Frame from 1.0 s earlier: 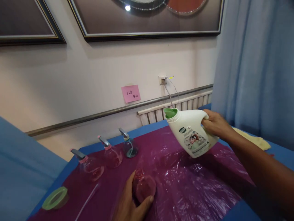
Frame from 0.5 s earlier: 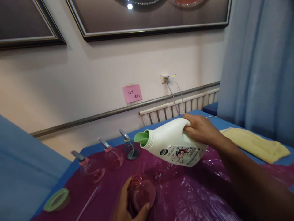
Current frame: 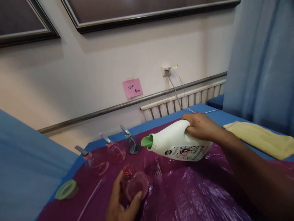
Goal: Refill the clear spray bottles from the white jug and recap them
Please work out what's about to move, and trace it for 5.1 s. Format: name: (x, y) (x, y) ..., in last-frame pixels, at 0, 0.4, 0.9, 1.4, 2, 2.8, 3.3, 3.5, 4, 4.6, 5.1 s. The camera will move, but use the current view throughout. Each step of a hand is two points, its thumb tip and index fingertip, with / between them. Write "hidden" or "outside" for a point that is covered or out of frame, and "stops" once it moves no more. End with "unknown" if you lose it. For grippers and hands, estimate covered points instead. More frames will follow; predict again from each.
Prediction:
white detergent jug: (179, 142) (183, 141) (179, 142) (189, 145) (190, 149) stops
clear pink spray bottle: (136, 184) (136, 184) (125, 184) (129, 173) (131, 172) (134, 166) (136, 166) (136, 165) (138, 163) (138, 162) (140, 160)
left hand: (137, 185)/(124, 170) (137, 187)/(123, 171) (129, 182)/(114, 169) (135, 183)/(123, 159) (132, 184)/(127, 158) (124, 183)/(133, 156) (122, 181)/(133, 154) (122, 180)/(133, 153) (122, 175)/(134, 150) (121, 171)/(137, 149) (123, 167)/(139, 147)
right hand: (187, 127)/(187, 128) (188, 126)/(188, 126) (186, 126)/(185, 125) (190, 130)/(191, 129) (190, 134)/(191, 132) stops

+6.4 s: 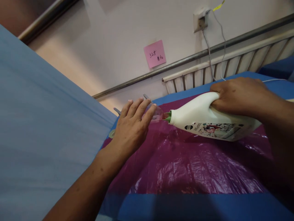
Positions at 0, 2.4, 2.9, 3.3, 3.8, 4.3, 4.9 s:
white detergent jug: (209, 118) (243, 113) stops
clear pink spray bottle: (157, 115) hidden (166, 139) (165, 137) (163, 137) (164, 139) (161, 139)
grey and pink spray head with tube: hidden (107, 163) (151, 108) (157, 122) (160, 115) (159, 116) (158, 119)
right hand: (214, 102)/(215, 101) (113, 158)/(111, 157) (137, 117)/(141, 108) (150, 130)/(155, 122) (154, 125)/(159, 121) (155, 126)/(157, 123) (153, 129)/(159, 123)

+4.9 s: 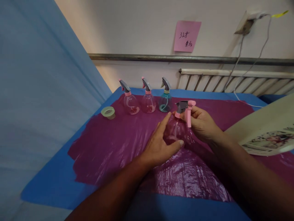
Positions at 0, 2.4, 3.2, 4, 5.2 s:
left hand: (182, 143)/(170, 112) (179, 142)/(174, 118) unknown
right hand: (178, 118)/(180, 113) (182, 125)/(177, 107) (178, 127)/(180, 113) (256, 176)/(254, 187) (239, 176)/(244, 189)

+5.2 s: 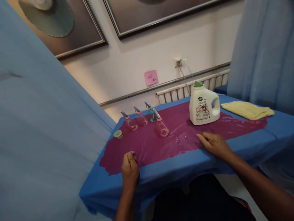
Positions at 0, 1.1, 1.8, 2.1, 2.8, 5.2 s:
left hand: (130, 154)/(135, 154) (135, 163)/(136, 165) stops
right hand: (197, 136)/(206, 144) (207, 134)/(203, 132) (208, 140)/(208, 143) (208, 140)/(208, 143) (208, 140)/(209, 143) (207, 141)/(206, 143)

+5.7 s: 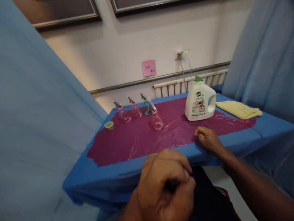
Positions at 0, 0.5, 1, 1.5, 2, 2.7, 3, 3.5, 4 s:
right hand: (199, 134)/(196, 137) (140, 145)/(145, 148) (140, 145)/(146, 150) (143, 147)/(150, 153) (144, 148)/(153, 154) stops

